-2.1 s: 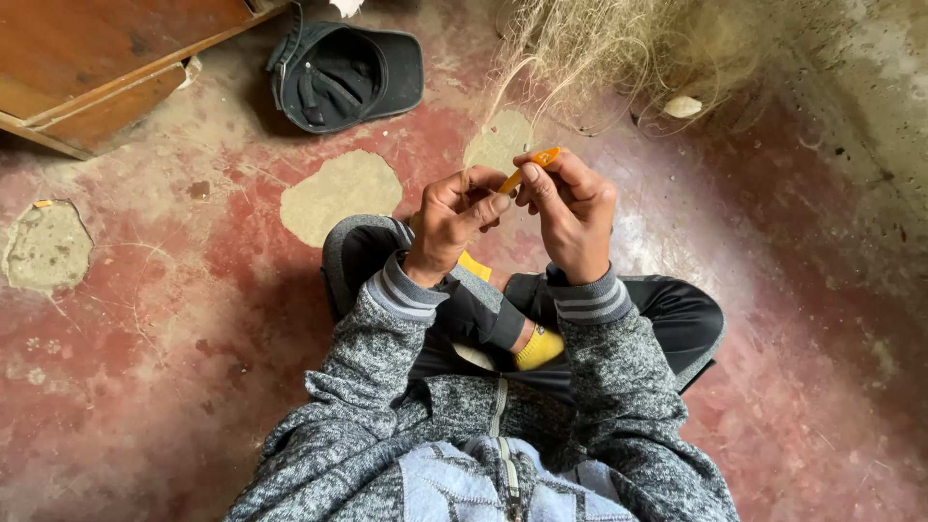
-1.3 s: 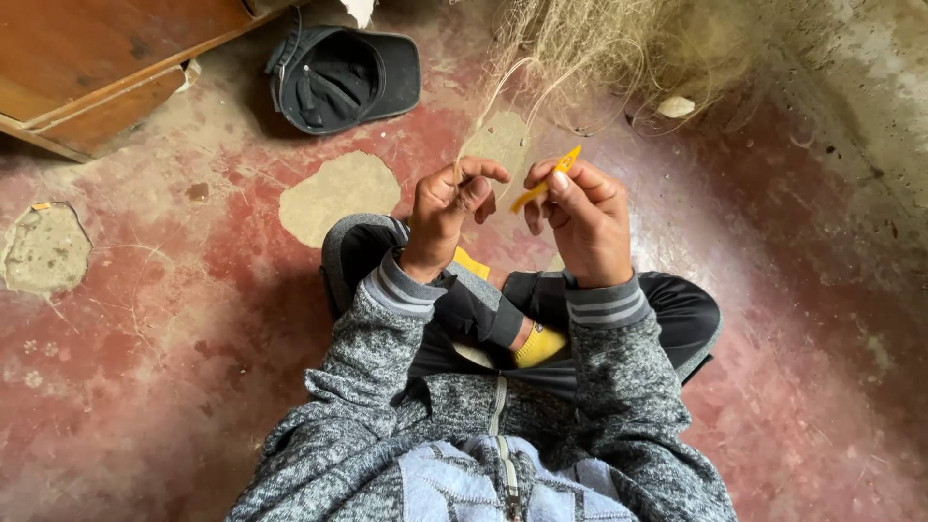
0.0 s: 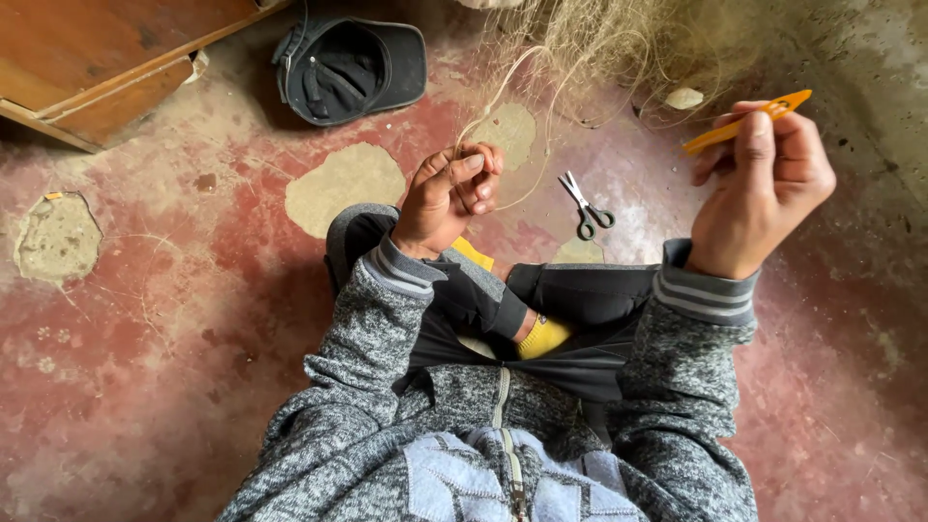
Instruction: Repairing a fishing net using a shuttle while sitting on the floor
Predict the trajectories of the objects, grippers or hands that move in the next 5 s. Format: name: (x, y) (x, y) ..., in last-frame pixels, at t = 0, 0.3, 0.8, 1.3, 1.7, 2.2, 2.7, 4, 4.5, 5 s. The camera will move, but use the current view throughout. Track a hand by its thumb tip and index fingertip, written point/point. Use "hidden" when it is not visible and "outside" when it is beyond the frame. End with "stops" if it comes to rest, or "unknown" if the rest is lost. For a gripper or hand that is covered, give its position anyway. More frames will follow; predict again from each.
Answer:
orange netting shuttle: (745, 123) (800, 131) (832, 142) (852, 154) (804, 174) (553, 168) (553, 161) (542, 181) (540, 184) (533, 180)
pale fishing net: (592, 46) (590, 47) (590, 49) (595, 52) (598, 49) (600, 44) (604, 31) (613, 38) stops
left hand: (479, 163)/(485, 170) (478, 165)/(484, 172) (478, 163)/(487, 173) (479, 169)/(487, 176) (488, 175)/(497, 184) (493, 180)/(498, 188) (493, 172)/(499, 183) (489, 188)/(494, 195) stops
right hand: (759, 114)/(737, 116) (822, 123)/(795, 124) (857, 132)/(827, 134) (876, 147)/(842, 151) (823, 168)/(800, 150) (561, 175)/(543, 159) (561, 161)/(543, 155) (540, 182)/(537, 172) (540, 187)/(539, 180) (542, 193)/(538, 185)

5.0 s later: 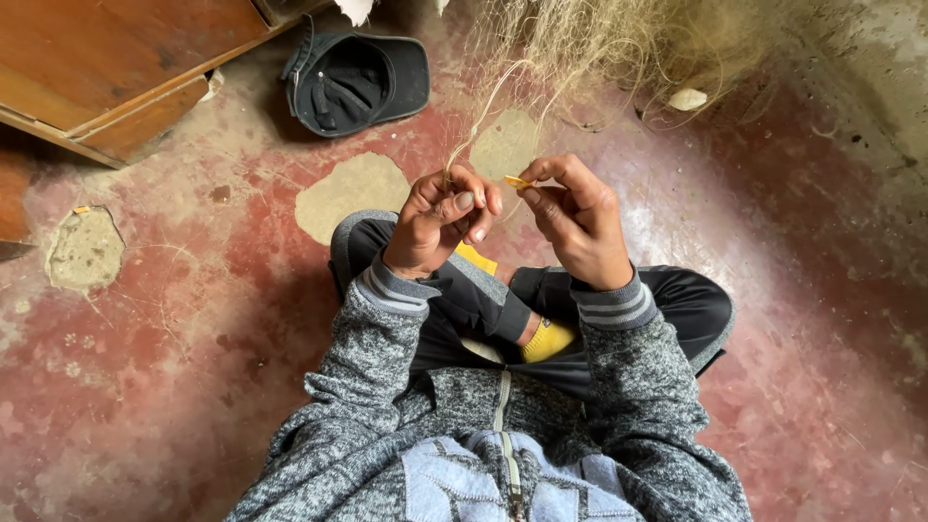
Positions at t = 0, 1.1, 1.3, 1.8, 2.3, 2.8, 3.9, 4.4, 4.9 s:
orange netting shuttle: (519, 183) (490, 205) (507, 200) (479, 303) (516, 213) (528, 195) (615, 214) (618, 235) (630, 239)
left hand: (471, 196)/(477, 203) (484, 203)/(494, 203) (488, 195)/(496, 198) (477, 186)/(486, 192) (483, 192)/(492, 197) (488, 195)/(493, 200) (470, 185)/(470, 183) (483, 183)/(480, 180) (483, 182)/(479, 179)
right hand: (529, 195)/(525, 187) (505, 198)/(497, 192) (509, 230)/(504, 221) (488, 305)/(474, 301) (520, 222)/(514, 214) (532, 201)/(525, 198) (589, 220)/(588, 218) (575, 245)/(569, 242) (586, 242)/(573, 242)

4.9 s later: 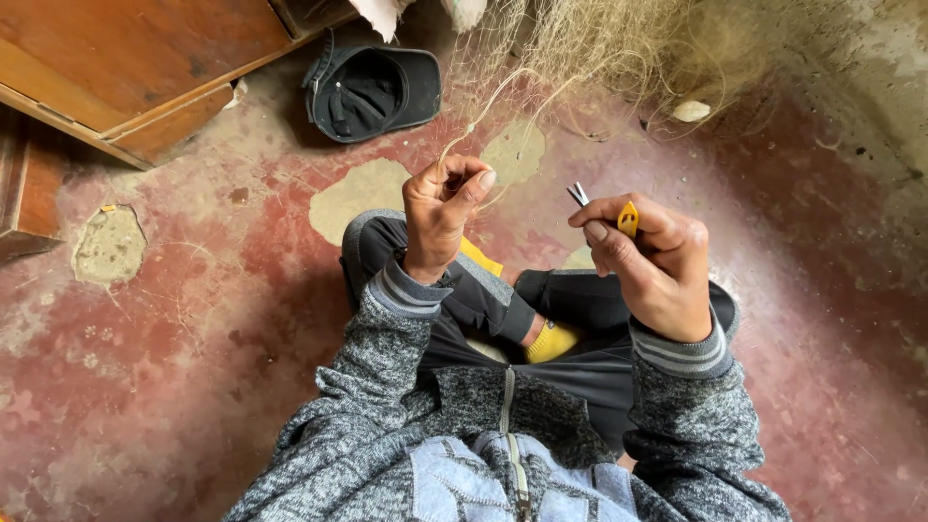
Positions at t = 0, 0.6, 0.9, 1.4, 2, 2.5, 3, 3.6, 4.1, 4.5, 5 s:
orange netting shuttle: (626, 222) (654, 209) (657, 196) (622, 199) (510, 186) (507, 189) (515, 192) (482, 339) (466, 362) (539, 204) (523, 193)
left hand: (489, 175)/(486, 173) (485, 175)/(488, 178) (477, 171)/(482, 173) (467, 166)/(474, 180) (475, 177)/(473, 185) (484, 184)/(486, 190) (481, 179)/(494, 197) (494, 201)/(490, 186) (500, 196)/(490, 186) stops
right hand: (584, 226)/(572, 225) (608, 209)/(597, 207) (617, 198)/(605, 194) (623, 206)/(604, 193) (529, 199)/(509, 186) (517, 194)/(505, 187) (511, 196)/(503, 192) (478, 348)/(468, 341) (472, 369)/(456, 363) (541, 222)/(534, 213) (535, 200)/(525, 198)

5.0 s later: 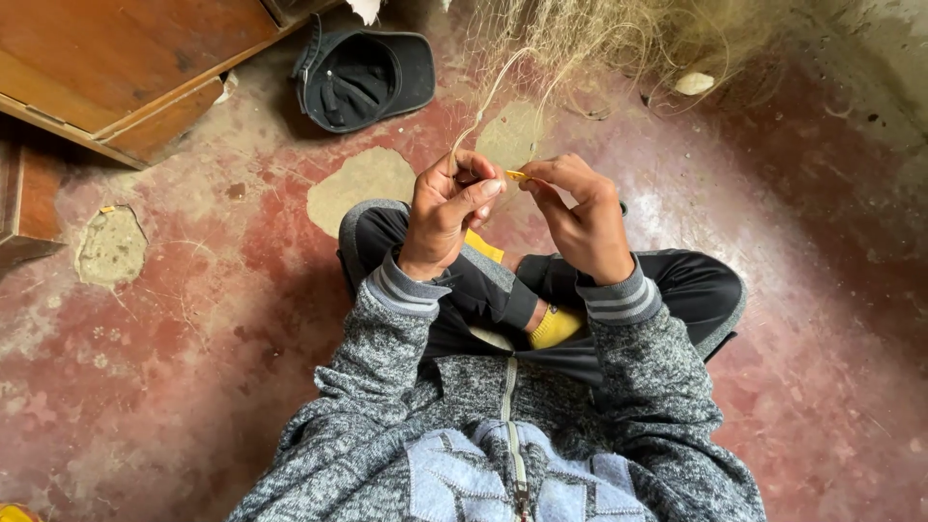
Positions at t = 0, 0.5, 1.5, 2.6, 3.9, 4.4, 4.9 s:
orange netting shuttle: (516, 175) (511, 179) (633, 161) (636, 171) (661, 66) (601, 317) (685, 406)
pale fishing net: (589, 39) (592, 38) (586, 37) (570, 38) (563, 30) (574, 5) outside
left hand: (497, 182)/(488, 174) (509, 194)/(501, 182) (486, 184)/(482, 177) (475, 174)/(463, 170) (481, 186)/(474, 183) (482, 163)/(477, 164) (484, 151)/(478, 148)
right hand: (529, 182)/(518, 180) (529, 183)/(532, 147) (614, 171)/(627, 169) (610, 169)/(609, 178) (652, 62)/(644, 58) (575, 287)/(574, 279) (659, 293)/(699, 254)

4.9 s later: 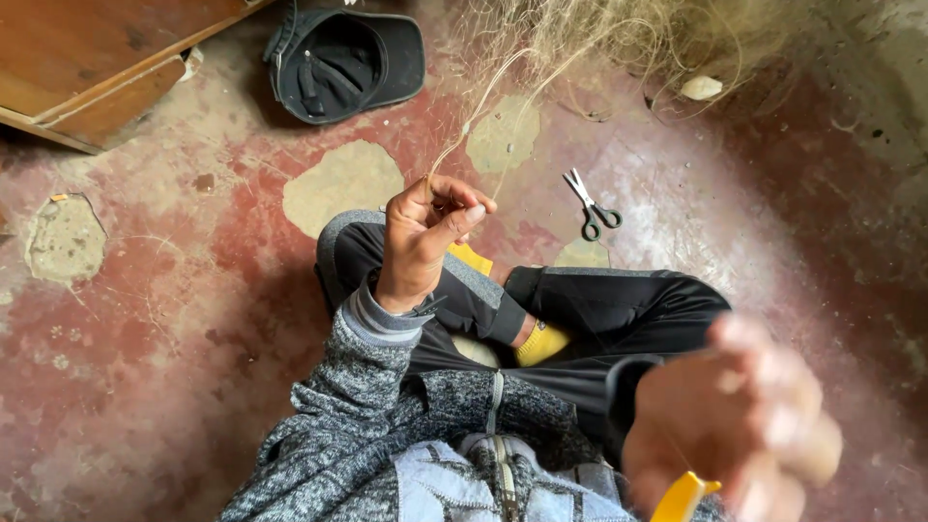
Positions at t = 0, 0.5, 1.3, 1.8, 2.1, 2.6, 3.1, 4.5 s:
orange netting shuttle: (679, 499) (606, 476) stops
black-handled scissors: (590, 206) (584, 191) (547, 249) (493, 263) (498, 253) (497, 249) (491, 245) (563, 238)
pale fishing net: (592, 38) (586, 22) (574, 27) (570, 35) (569, 38) (573, 38) (577, 41) (567, 37)
left hand: (477, 209)/(471, 205) (463, 170)/(462, 173) (470, 176)/(478, 177) (492, 191)/(502, 186) (493, 192)/(503, 187) (497, 198)/(508, 191) (498, 200)/(509, 194) (450, 176)/(448, 186)
right hand: (674, 458)/(726, 430) (591, 220)/(597, 204) (541, 269)/(553, 229) (486, 298)/(491, 249) (486, 293)/(491, 240) (484, 294)/(491, 241) (474, 288)/(485, 240) (569, 226)/(576, 209)

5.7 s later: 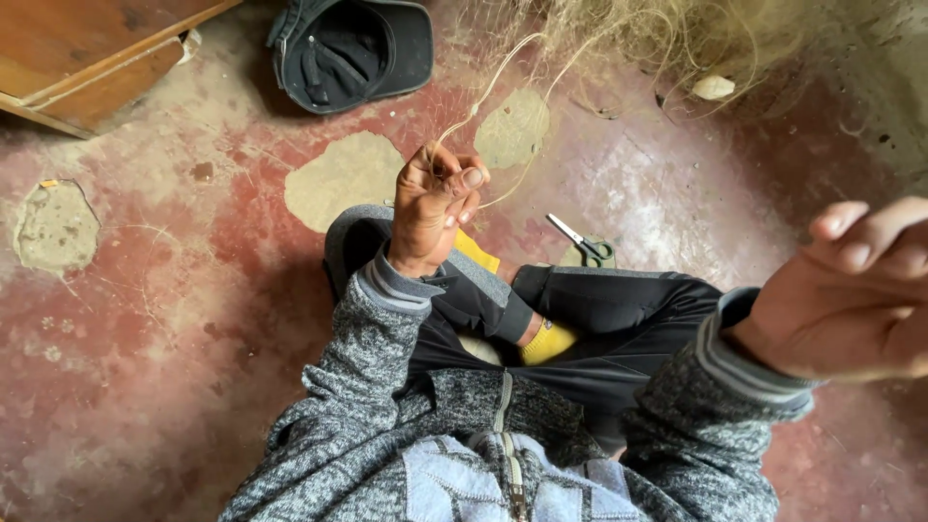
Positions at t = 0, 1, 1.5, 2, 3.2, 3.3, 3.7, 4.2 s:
orange netting shuttle: hidden (565, 167) (542, 138) (567, 155) (474, 346) (484, 365) (438, 377) (650, 306)
pale fishing net: (609, 33) (618, 20) (624, 27) (632, 25) (637, 35) (635, 34) (649, 51) (640, 46)
left hand: (475, 175)/(450, 182) (495, 189)/(466, 196) (499, 204)/(471, 214) (504, 206)/(503, 168) (472, 211)/(461, 159) (471, 217)/(468, 159) (480, 213)/(490, 209) (460, 197)/(467, 204)
right hand: outside/(911, 282) (578, 180)/(569, 176) (557, 143)/(545, 147) (580, 183)/(565, 157) (489, 408)/(473, 411) (498, 410)/(481, 423) (449, 430)/(436, 418) (643, 346)/(619, 343)

